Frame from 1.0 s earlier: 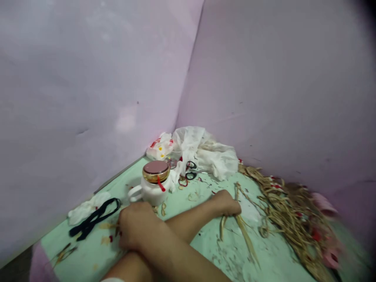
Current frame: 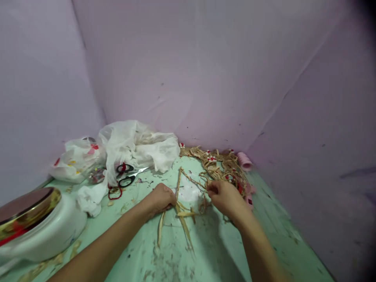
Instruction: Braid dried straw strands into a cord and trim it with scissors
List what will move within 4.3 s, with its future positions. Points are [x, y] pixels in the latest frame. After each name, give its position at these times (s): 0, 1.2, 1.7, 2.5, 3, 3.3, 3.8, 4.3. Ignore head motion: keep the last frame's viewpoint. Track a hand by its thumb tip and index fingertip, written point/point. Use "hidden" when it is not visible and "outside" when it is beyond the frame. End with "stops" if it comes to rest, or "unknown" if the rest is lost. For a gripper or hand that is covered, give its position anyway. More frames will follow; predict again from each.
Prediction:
left hand: [176, 203]/[172, 206] [177, 202]/[172, 205] [177, 201]/[174, 204] [177, 203]/[175, 206] [178, 202]/[177, 204] [184, 201]/[178, 205] [180, 204]/[178, 207] [176, 206]/[176, 206]
right hand: [213, 196]/[208, 195] [184, 203]/[181, 206] [182, 201]/[182, 209] [183, 204]/[180, 205] [183, 203]/[181, 206] [179, 202]/[183, 200] [179, 202]/[186, 202] [180, 202]/[183, 206]

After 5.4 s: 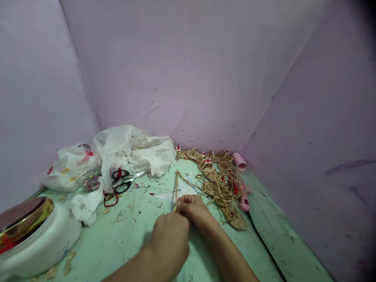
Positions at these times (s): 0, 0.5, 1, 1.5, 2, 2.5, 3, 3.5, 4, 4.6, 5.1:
left hand: [186, 233]/[188, 233] [177, 210]/[175, 214] [175, 211]/[171, 214] [175, 212]/[172, 215] [173, 212]/[172, 213] [173, 212]/[172, 212] [172, 212]/[172, 212] [170, 213]/[171, 213] [165, 217]/[165, 223] [155, 233]/[158, 235] [175, 214]/[174, 216]
right hand: [179, 209]/[180, 210] [178, 208]/[178, 207] [180, 207]/[177, 209] [184, 213]/[183, 216] [178, 221]/[175, 225] [187, 204]/[189, 209] [174, 213]/[174, 219] [177, 210]/[178, 213] [176, 211]/[177, 214] [178, 211]/[179, 214] [178, 211]/[179, 211]

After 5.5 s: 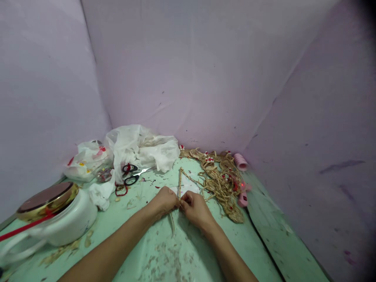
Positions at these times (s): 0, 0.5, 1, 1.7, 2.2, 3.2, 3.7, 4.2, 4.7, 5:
left hand: [178, 205]/[175, 203] [177, 205]/[175, 205] [175, 204]/[172, 203] [170, 204]/[172, 207] [180, 211]/[180, 214] [177, 206]/[174, 207] [175, 205]/[172, 205] [173, 206]/[172, 208] [180, 217]/[178, 217] [173, 202]/[174, 206]
right hand: [182, 203]/[181, 205] [180, 209]/[179, 216] [177, 210]/[178, 215] [179, 204]/[182, 207] [181, 205]/[181, 206] [183, 210]/[181, 216] [182, 206]/[182, 210] [178, 206]/[183, 209] [180, 208]/[182, 208] [179, 206]/[180, 207]

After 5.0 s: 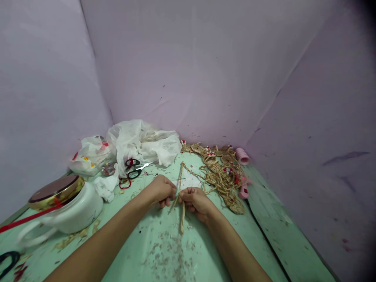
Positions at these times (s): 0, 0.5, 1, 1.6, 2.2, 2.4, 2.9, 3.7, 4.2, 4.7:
braided straw cord with loose ends: [179, 190] [179, 190] [178, 188] [178, 188] [178, 185] [179, 182] [179, 189] [179, 189] [178, 193] [181, 193]
left hand: [175, 194]/[177, 198] [176, 200]/[174, 200] [177, 198]/[173, 198] [173, 199]/[173, 200] [180, 211]/[180, 208] [177, 204]/[177, 206] [177, 203]/[177, 204] [177, 203]/[176, 202] [179, 204]/[174, 203] [183, 201]/[174, 202]
right hand: [181, 197]/[182, 199] [183, 200]/[181, 200] [178, 205]/[178, 210] [180, 199]/[182, 203] [181, 200]/[181, 199] [180, 199]/[181, 199] [181, 200]/[182, 199] [180, 201]/[181, 206] [181, 211]/[177, 215] [190, 195]/[189, 194]

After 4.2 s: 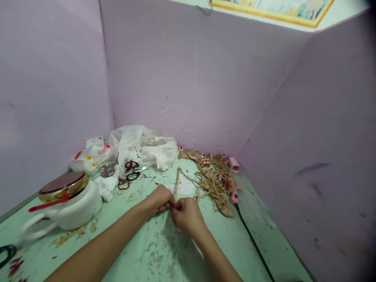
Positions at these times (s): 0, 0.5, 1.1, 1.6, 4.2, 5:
right hand: [177, 211]/[173, 216] [186, 197]/[185, 196] [178, 204]/[179, 205] [179, 204]/[180, 204] [189, 187]/[186, 187] [178, 205]/[178, 208]

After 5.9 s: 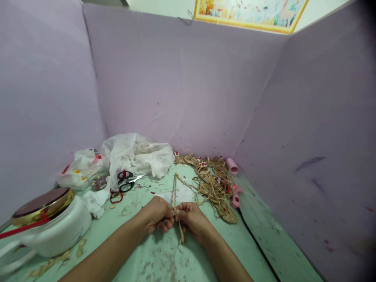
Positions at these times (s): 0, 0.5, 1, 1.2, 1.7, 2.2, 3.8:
braided straw cord with loose ends: [175, 203] [173, 205] [172, 206] [170, 203] [172, 202] [176, 191] [175, 188]
left hand: [176, 216]/[175, 219] [173, 219]/[170, 220] [171, 215]/[166, 218] [167, 214]/[164, 213] [170, 211]/[166, 215] [173, 176]/[173, 180] [177, 173]/[175, 174]
right hand: [174, 215]/[176, 216] [178, 220]/[179, 227] [176, 215]/[172, 219] [175, 209]/[165, 207] [172, 209]/[168, 212] [182, 195]/[179, 199] [181, 194]/[177, 198]

